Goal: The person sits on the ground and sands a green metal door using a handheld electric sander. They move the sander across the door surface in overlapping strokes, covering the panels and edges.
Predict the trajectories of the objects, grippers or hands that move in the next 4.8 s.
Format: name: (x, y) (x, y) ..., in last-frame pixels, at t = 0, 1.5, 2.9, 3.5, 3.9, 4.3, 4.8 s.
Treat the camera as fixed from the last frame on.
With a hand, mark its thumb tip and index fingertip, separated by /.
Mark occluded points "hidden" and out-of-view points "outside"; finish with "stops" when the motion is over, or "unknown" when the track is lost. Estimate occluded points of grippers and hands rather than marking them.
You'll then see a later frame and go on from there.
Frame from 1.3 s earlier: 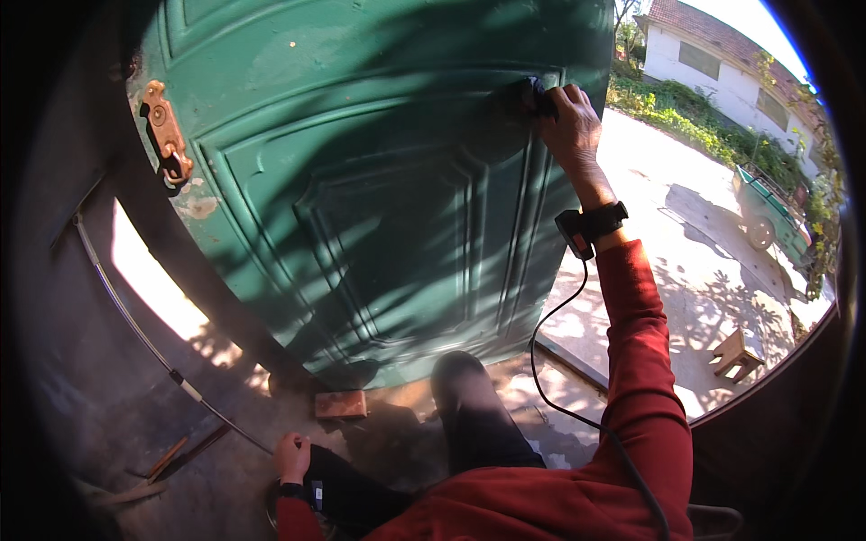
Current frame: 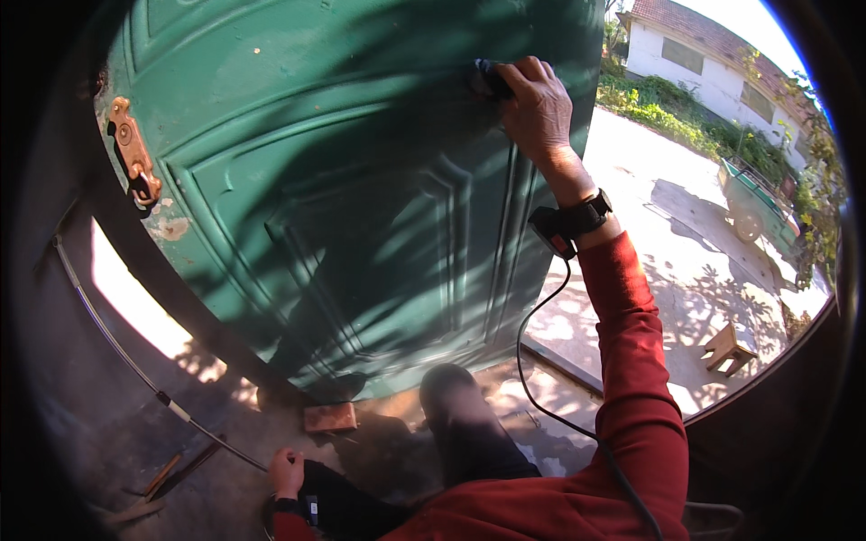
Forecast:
dark blue cloth: (492, 80) (517, 115) (452, 182) (453, 151) (449, 154) (448, 94) (470, 172)
right hand: (505, 94)/(497, 73) (516, 131)/(525, 125) (464, 195)/(461, 181) (463, 156)/(463, 147) (449, 161)/(457, 153) (458, 109)/(461, 91) (476, 181)/(474, 168)

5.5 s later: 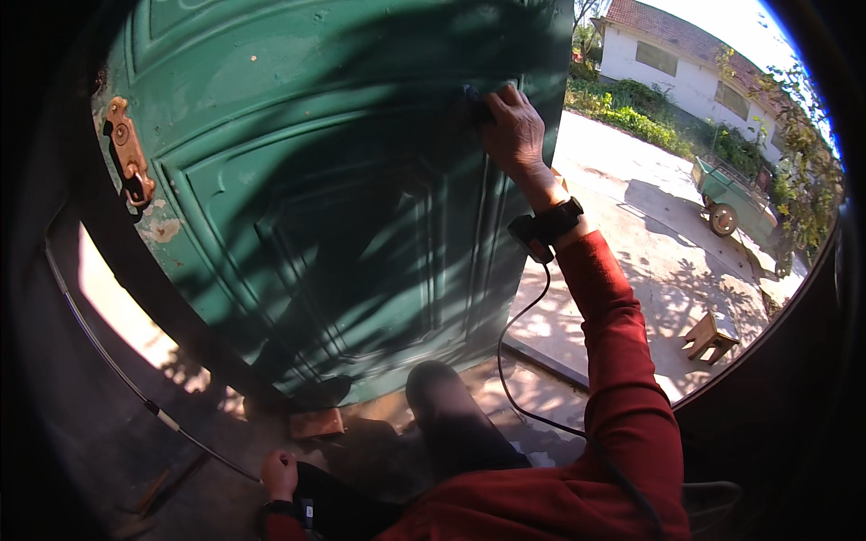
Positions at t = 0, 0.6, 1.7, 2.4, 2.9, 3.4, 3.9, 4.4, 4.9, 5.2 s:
dark blue cloth: (478, 105) (500, 112) (520, 81) (552, 18) (530, 190) (570, 7) (385, 9) outside (272, 23) (281, 81)
right hand: (481, 121)/(482, 108) (501, 121)/(508, 112) (522, 86)/(527, 85) (552, 26)/(557, 22) (531, 191)/(537, 191) (568, 2)/(576, 9) (394, 29)/(399, 13) outside (292, 33)/(290, 22) (310, 88)/(299, 75)

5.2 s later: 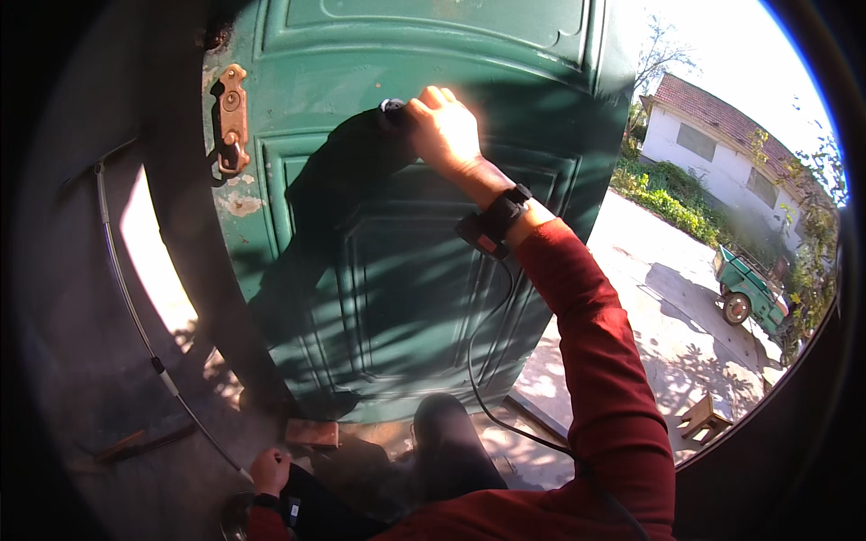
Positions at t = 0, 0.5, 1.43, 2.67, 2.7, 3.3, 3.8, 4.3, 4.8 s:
dark blue cloth: (396, 114) (541, 110) (403, 17) (255, 88) (253, 101) (262, 73) (241, 45) (232, 49) (254, 52)
right hand: (419, 128)/(413, 114) (535, 116)/(547, 116) (400, 32)/(406, 22) (271, 96)/(269, 87) (269, 104)/(266, 97) (277, 79)/(273, 68) (254, 44)/(249, 35) (246, 51)/(242, 40) (273, 52)/(265, 41)

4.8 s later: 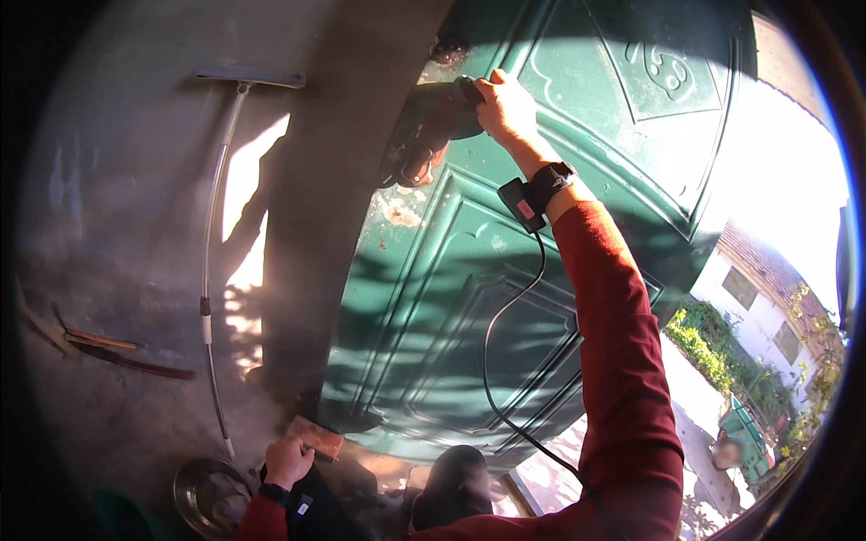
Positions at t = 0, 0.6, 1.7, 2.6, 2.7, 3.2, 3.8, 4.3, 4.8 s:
dark blue cloth: (468, 91) (494, 40) (513, 88) (516, 94) (517, 100) (664, 199) (530, 114) (674, 206) (658, 210)
right hand: (485, 101)/(480, 87) (505, 47)/(503, 35) (518, 102)/(525, 94) (528, 105)/(529, 96) (531, 110)/(528, 99) (664, 206)/(667, 198) (541, 127)/(540, 115) (675, 218)/(679, 211) (656, 223)/(660, 217)

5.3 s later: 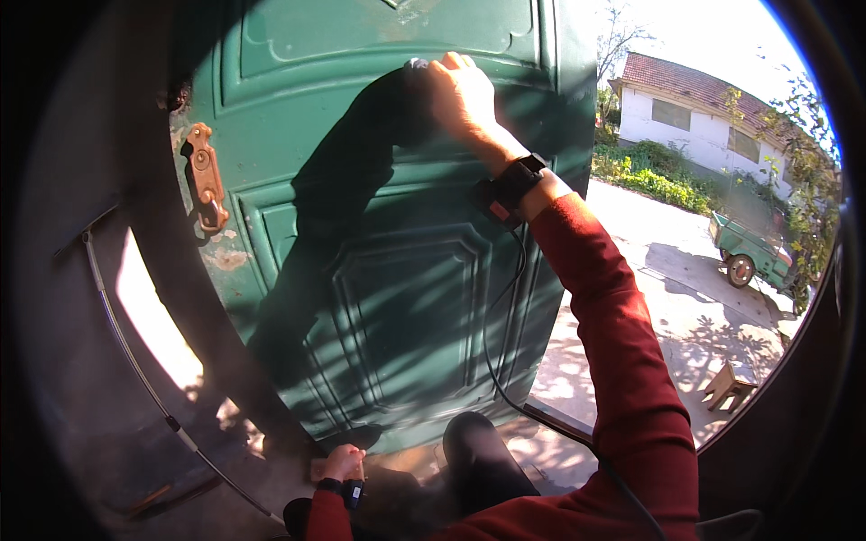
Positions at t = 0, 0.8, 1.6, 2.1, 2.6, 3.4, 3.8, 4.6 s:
dark blue cloth: (419, 74) (559, 80) (380, 237) (378, 253) (357, 269) (364, 316) (355, 313) (363, 339)
left hand: (364, 453)/(359, 458) (355, 488)/(349, 492) (368, 460)/(360, 460) stops
right hand: (436, 91)/(431, 77) (555, 87)/(562, 84) (399, 237)/(373, 224) (402, 256)/(378, 249) (377, 279)/(360, 269) (381, 317)/(364, 311) (369, 313)/(353, 307) (376, 344)/(367, 337)

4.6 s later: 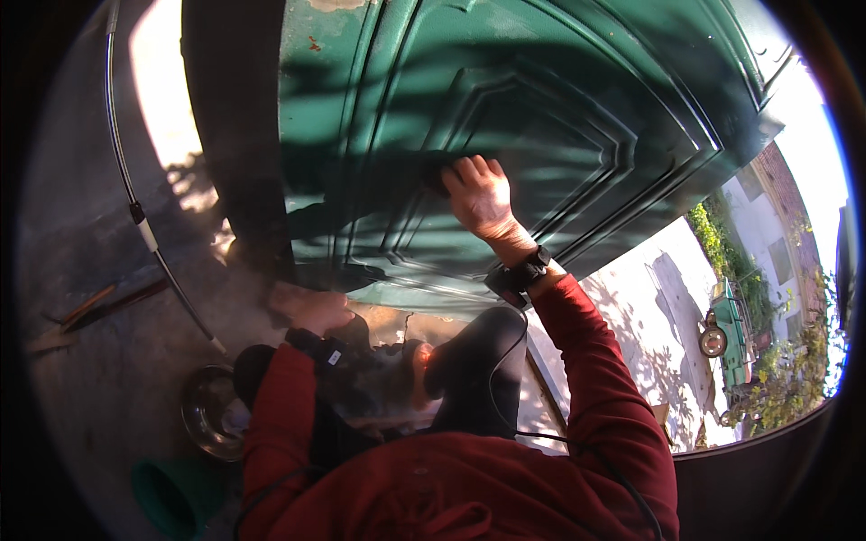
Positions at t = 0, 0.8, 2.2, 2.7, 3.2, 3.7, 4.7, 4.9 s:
dark blue cloth: (441, 176) (535, 75) (608, 165) (586, 128) (526, 95) (611, 160) (575, 89) (645, 130)
left hand: (352, 316)/(339, 309) (352, 315)/(340, 306) (350, 307)/(341, 296) (304, 202)/(279, 191) (305, 195)/(282, 179) (308, 210)/(277, 190) stops
right hand: (454, 189)/(449, 176) (538, 100)/(536, 75) (606, 175)/(617, 157) (587, 140)/(593, 123) (537, 125)/(535, 97) (606, 170)/(618, 160) (580, 114)/(588, 94) (636, 138)/(651, 129)

